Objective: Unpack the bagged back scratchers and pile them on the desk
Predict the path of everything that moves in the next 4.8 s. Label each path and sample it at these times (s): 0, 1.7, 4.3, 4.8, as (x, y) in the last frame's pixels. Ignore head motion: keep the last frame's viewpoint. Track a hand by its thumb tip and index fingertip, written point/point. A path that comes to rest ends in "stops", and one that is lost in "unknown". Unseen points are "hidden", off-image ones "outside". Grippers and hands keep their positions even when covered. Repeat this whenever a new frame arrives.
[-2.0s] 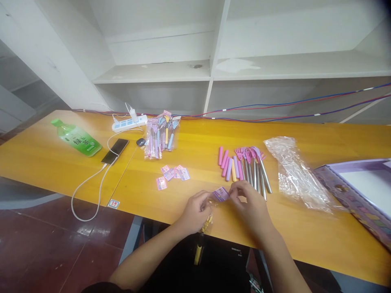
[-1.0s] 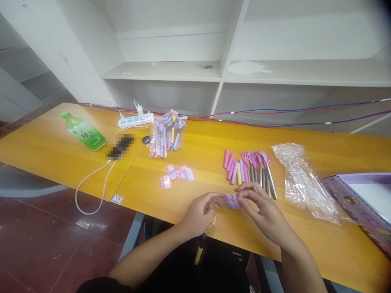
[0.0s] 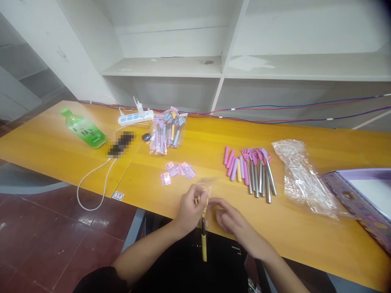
yellow back scratcher: (203, 221) (232, 215) hidden (274, 168)
yellow handle grip: (204, 247) (213, 227) (182, 234) (211, 211)
clear plastic bag: (204, 215) (312, 162) (307, 170) hidden
left hand: (206, 193)/(205, 197) (221, 235)/(222, 241) (189, 260)/(179, 241) (252, 166)/(247, 152)
right hand: (219, 207)/(210, 204) (320, 130)/(332, 143) unknown

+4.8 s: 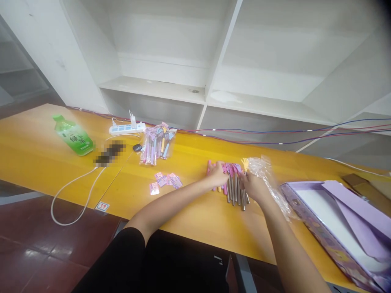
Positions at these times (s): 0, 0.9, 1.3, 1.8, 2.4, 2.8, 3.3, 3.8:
yellow back scratcher: (247, 181) (238, 175) (239, 178) (242, 181) stops
yellow handle grip: (198, 218) (234, 186) stops
blue back scratcher: (168, 143) hidden hidden (204, 196) (183, 223) stops
blue handle grip: (166, 151) hidden hidden (191, 202) (172, 239) (169, 239) (168, 237) (167, 237)
pink paper label: hidden hidden hidden (230, 180) (201, 194) (200, 196) (204, 201) (205, 203)
clear plastic bag: hidden hidden hidden (202, 196) (183, 222) stops
left hand: (230, 178)/(226, 167) (170, 149)/(168, 144) (172, 147)/(168, 145) (190, 203)/(187, 210) (202, 204)/(203, 203) (202, 208)/(201, 209) (201, 212)/(204, 208) (202, 214)/(205, 210)
right hand: (241, 174)/(241, 182) (241, 175)/(240, 175) (250, 178)/(248, 179) (227, 180)/(224, 176) (204, 200)/(204, 198) (204, 203)/(202, 202) (217, 198)/(211, 200) (212, 201)/(208, 203)

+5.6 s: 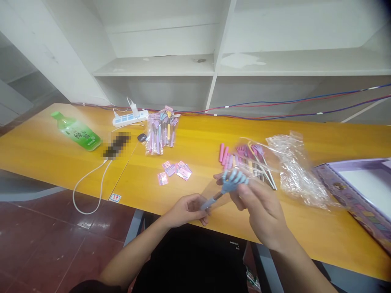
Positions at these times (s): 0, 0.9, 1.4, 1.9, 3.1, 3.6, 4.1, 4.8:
blue back scratcher: (218, 195) (212, 195) (201, 206) (210, 201) (239, 276) (268, 211) (286, 173) (263, 158)
blue handle grip: (207, 204) (202, 207) (192, 211) (200, 207) (206, 249) (188, 227) (217, 192) (245, 157)
clear plastic bag: (223, 189) (218, 173) (287, 156) (326, 147) (304, 163) (304, 163) hidden hidden
left hand: (210, 215)/(207, 210) (208, 218)/(209, 220) (208, 218)/(207, 217) (202, 209)/(206, 219) (208, 255)/(197, 255) (192, 237)/(184, 239) unknown
right hand: (240, 185)/(226, 188) (226, 161)/(215, 169) unknown

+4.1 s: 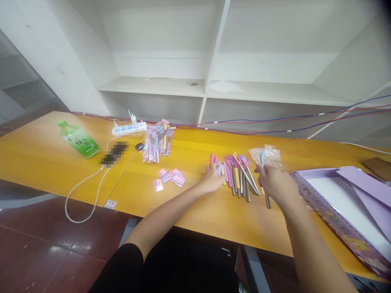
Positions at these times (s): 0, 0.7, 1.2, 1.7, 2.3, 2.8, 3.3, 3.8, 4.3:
blue back scratcher: (265, 179) (248, 167) (250, 173) stops
blue handle grip: (208, 197) (233, 166) stops
yellow back scratcher: (165, 133) (165, 133) (171, 136) (178, 139) (192, 212) (183, 218) stops
yellow handle grip: (164, 142) (164, 142) (168, 144) (172, 148) (165, 236) stops
pink paper label: hidden hidden hidden (190, 123) (214, 194) (204, 193) (204, 195) (205, 198) (208, 199)
clear plastic bag: hidden hidden hidden (178, 139) (190, 213) (182, 219) stops
right hand: (257, 166)/(257, 175) (244, 164)/(246, 163) (257, 189)/(254, 191) (262, 204)/(257, 201) (206, 190)/(203, 187) (204, 199)/(205, 197) (204, 201)/(202, 200) (219, 197)/(212, 199) (214, 197)/(212, 199)

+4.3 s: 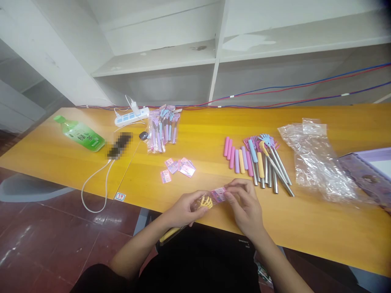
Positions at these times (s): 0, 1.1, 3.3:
yellow back scratcher: (189, 216) (197, 216) (227, 206)
yellow handle grip: (169, 234) (199, 249) (208, 218)
pink paper label: (219, 195) (185, 170) (185, 170)
clear plastic bag: (191, 216) (192, 221) (320, 147)
left hand: (209, 207)/(213, 196) (189, 191)/(195, 185) (204, 218)/(209, 228)
right hand: (228, 191)/(225, 193) (194, 210)/(195, 209) (336, 107)/(343, 117)

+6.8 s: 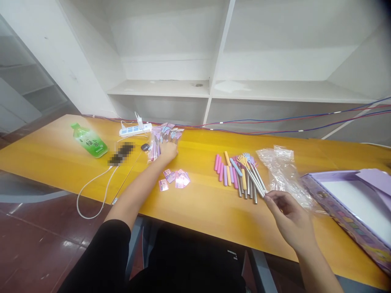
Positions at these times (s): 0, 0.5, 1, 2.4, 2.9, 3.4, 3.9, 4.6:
blue back scratcher: hidden (166, 141) (204, 213) (182, 238) (181, 241) stops
pink paper label: hidden hidden (228, 186) (201, 212) (203, 216) (206, 221) (204, 218) (206, 196)
clear plastic bag: hidden (166, 141) (202, 211) (185, 235) (184, 238) (184, 238) (183, 238) (187, 233)
left hand: (176, 151)/(175, 140) (171, 142)/(171, 145) (183, 218)/(183, 219) (199, 234)/(200, 232) (200, 238)/(200, 238) (197, 241)/(195, 238) (198, 240)/(200, 239) (194, 240)/(205, 233)
right hand: (265, 197)/(266, 198) (249, 198)/(249, 199) (225, 188)/(224, 186) (205, 218)/(203, 219) (209, 217)/(210, 221) (222, 218)/(217, 220) (209, 219)/(206, 212) (209, 192)/(209, 195)

